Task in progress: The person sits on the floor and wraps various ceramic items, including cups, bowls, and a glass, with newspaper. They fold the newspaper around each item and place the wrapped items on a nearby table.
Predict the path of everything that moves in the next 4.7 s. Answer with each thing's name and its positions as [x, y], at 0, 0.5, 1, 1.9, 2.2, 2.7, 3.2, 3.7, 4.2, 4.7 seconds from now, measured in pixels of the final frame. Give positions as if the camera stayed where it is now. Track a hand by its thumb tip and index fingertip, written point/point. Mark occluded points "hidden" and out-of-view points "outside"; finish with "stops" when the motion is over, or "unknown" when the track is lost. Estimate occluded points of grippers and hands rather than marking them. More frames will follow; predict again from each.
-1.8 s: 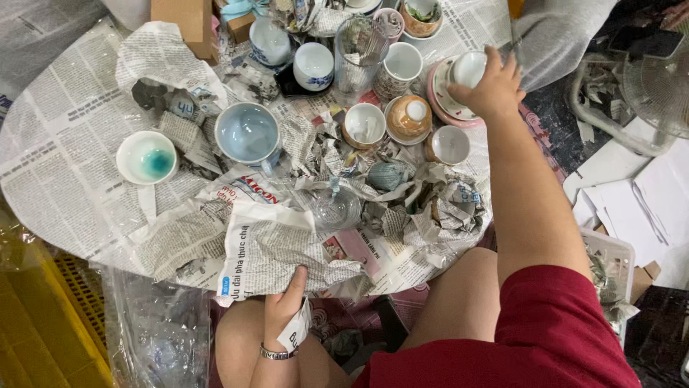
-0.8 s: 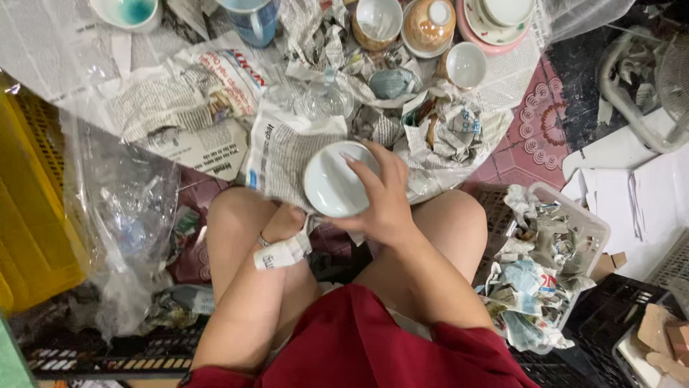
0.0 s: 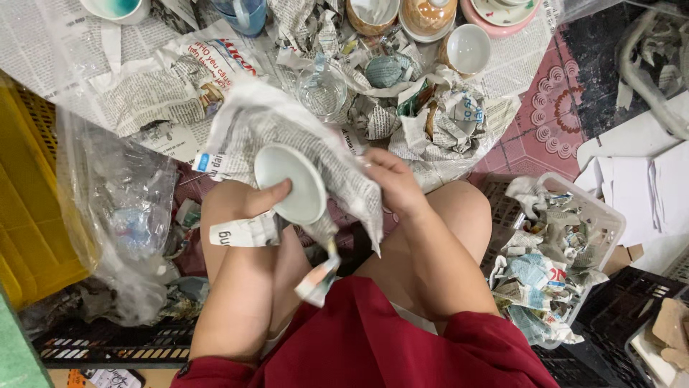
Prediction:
small white ceramic dish: [291, 183] [320, 169] [286, 152] [305, 180] [319, 164] [319, 154] [318, 142] [329, 175] hidden hidden
torn newspaper sheet with colour photo: [285, 135] [295, 137] [269, 131] [302, 153] [321, 147] [333, 130] [322, 124] [311, 157] [342, 187] [352, 199]
left hand: [289, 173]/[289, 162] [319, 173]/[320, 158] [299, 174]/[304, 153] [325, 191]/[324, 156] [309, 177]/[320, 168] [300, 166]/[295, 171] [341, 187]/[341, 166] [282, 188]/[293, 146] [337, 214]/[349, 176] [355, 231]/[348, 197]
right hand: [368, 168]/[362, 164] [347, 167]/[348, 147] [374, 173]/[360, 160] [337, 191]/[336, 173] [359, 165]/[357, 155] [370, 150]/[369, 140] [359, 154]/[351, 150] [346, 174]/[344, 174] [354, 176]/[346, 168] [358, 173]/[343, 155]

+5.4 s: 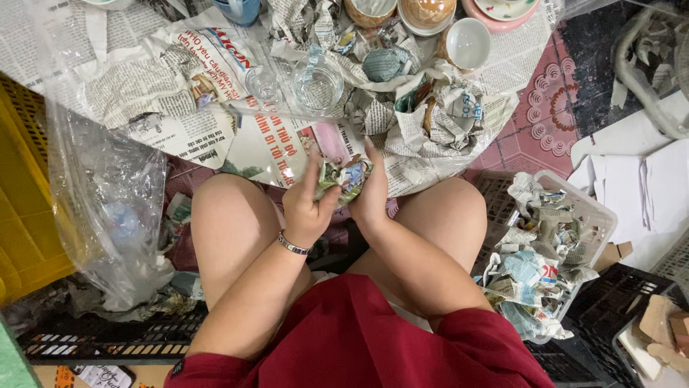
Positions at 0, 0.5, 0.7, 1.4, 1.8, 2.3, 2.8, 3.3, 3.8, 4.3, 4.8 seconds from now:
torn newspaper sheet with colour photo: [346, 178] [309, 174] [308, 171] [336, 154] [342, 159] [330, 158] [328, 148] stops
newspaper sheet with blue headline: hidden hidden hidden hidden hidden outside outside outside [361, 143] [363, 123] [334, 141]
left hand: [339, 184]/[318, 155] [278, 159]/[296, 165] [277, 152]/[294, 166] [333, 160]/[317, 132] [337, 182]/[336, 145] [350, 178]/[335, 148] [294, 97]/[293, 86] [293, 74]/[295, 68] [343, 119]/[353, 105] [316, 104]/[336, 97] [291, 103]/[301, 82]
right hand: [371, 151]/[355, 145] [320, 171]/[324, 156] [323, 162]/[319, 159] [345, 150]/[342, 143] [339, 173]/[356, 147] [403, 161]/[398, 131] outside outside [369, 115]/[375, 101] [373, 119]/[371, 104] [343, 148]/[349, 101]

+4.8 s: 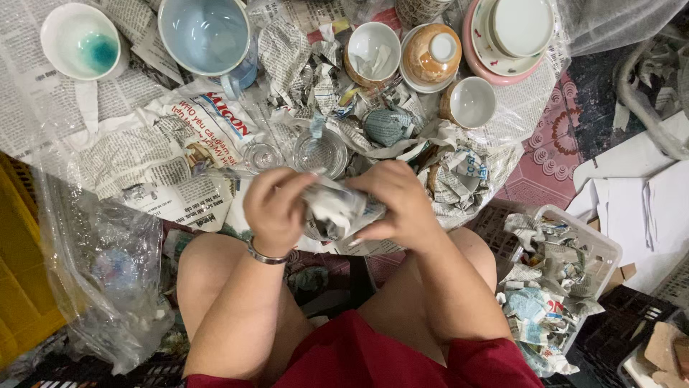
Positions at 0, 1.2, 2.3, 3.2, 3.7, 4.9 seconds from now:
newspaper sheet with blue headline: [339, 209] [370, 181] [358, 181] [365, 133] [197, 207] [265, 301]
tall white patterned mug: [422, 8] [422, 8] [422, 8] outside outside [315, 310]
left hand: [295, 187]/[304, 171] [291, 240]/[307, 231] [254, 201]/[281, 166] [278, 198]/[280, 171] [233, 199]/[294, 172] [240, 339]/[247, 315]
right hand: [353, 244]/[356, 188] [437, 145]/[444, 146] [497, 131]/[482, 144] [444, 2]/outside outside [347, 319]/[348, 308]

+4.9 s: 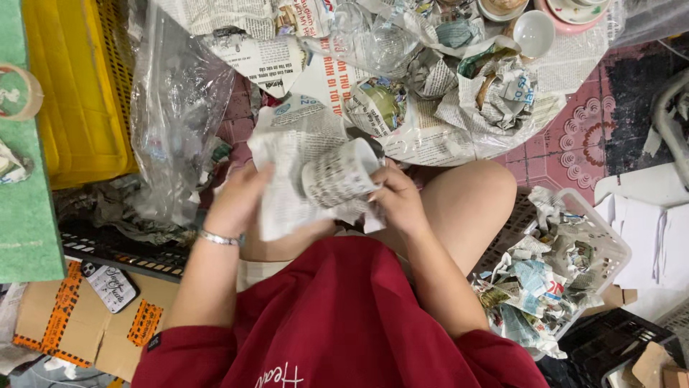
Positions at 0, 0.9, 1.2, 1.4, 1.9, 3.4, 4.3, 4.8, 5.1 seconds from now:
newspaper sheet with blue headline: [291, 172] [268, 133] [267, 129] [273, 131] [285, 141] [298, 127] [297, 165] [297, 155] [297, 159]
tall white patterned mug: [341, 175] [322, 176] [320, 178] [321, 180] hidden [309, 141] [297, 179] hidden hidden
left hand: [271, 166]/[280, 159] [315, 235]/[298, 195] [324, 223]/[322, 197] [327, 224]/[322, 184] [323, 219]/[316, 176] [300, 150]/[297, 135] [245, 161]/[250, 141] [310, 211]/[301, 163] [300, 199]/[288, 150]
right hand: [368, 192]/[371, 186] [350, 199]/[348, 197] [347, 201]/[344, 195] [344, 213]/[342, 198] [366, 188]/[361, 158] [320, 192]/[312, 169] [321, 194]/[314, 172] [338, 191]/[332, 159] [319, 203]/[307, 152]

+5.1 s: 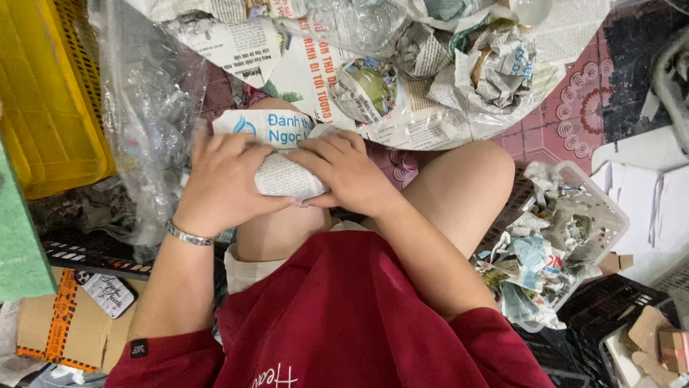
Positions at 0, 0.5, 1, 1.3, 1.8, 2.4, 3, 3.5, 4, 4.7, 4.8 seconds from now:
newspaper sheet with blue headline: [282, 162] [297, 175] [329, 176] [372, 164] [376, 151] [381, 156] [378, 160] [374, 167] [377, 184] [421, 136] [431, 137]
left hand: [289, 204]/[272, 152] [287, 198]/[285, 149] [309, 167]/[326, 140] [361, 190]/[361, 133] [381, 164]/[361, 119] [383, 174]/[372, 127] [381, 184]/[377, 139] [381, 194]/[381, 148] [374, 197]/[374, 157] [385, 186]/[393, 143] [399, 194]/[393, 141]
right hand: [309, 206]/[292, 154] [320, 216]/[309, 149] [344, 161]/[332, 154] [430, 150]/[419, 129] [351, 182]/[401, 152] [402, 158]/[408, 145] [359, 177]/[382, 177] [363, 170]/[384, 154] [358, 219]/[382, 150] [400, 165]/[462, 154] [398, 174]/[467, 173]

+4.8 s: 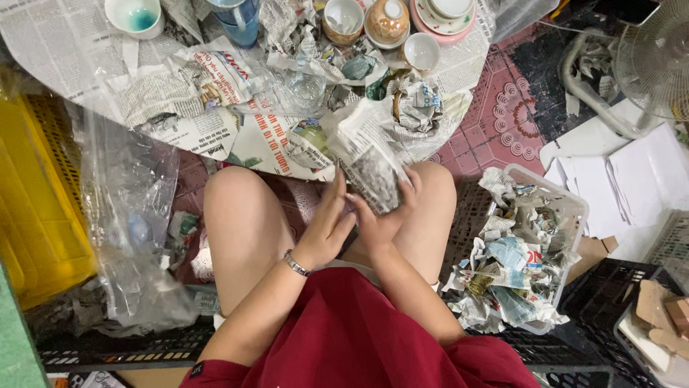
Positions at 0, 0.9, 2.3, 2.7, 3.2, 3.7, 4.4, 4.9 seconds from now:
newspaper sheet with blue headline: [366, 160] [320, 200] [326, 211] [332, 205] [340, 198] [335, 195] [276, 161] [237, 109]
left hand: [355, 214]/[338, 170] [339, 222]/[308, 178] [330, 204]/[326, 172] [327, 205]/[340, 181] [342, 225]/[329, 174] [341, 205]/[315, 167] [276, 180]/[281, 135] [264, 130]/[231, 91]
right hand: [349, 197]/[403, 182] [339, 208]/[333, 193] [326, 189]/[319, 168] [329, 186]/[329, 174] [362, 181]/[350, 169] [362, 182]/[344, 175] [284, 135]/[281, 140] [331, 155]/[319, 147]

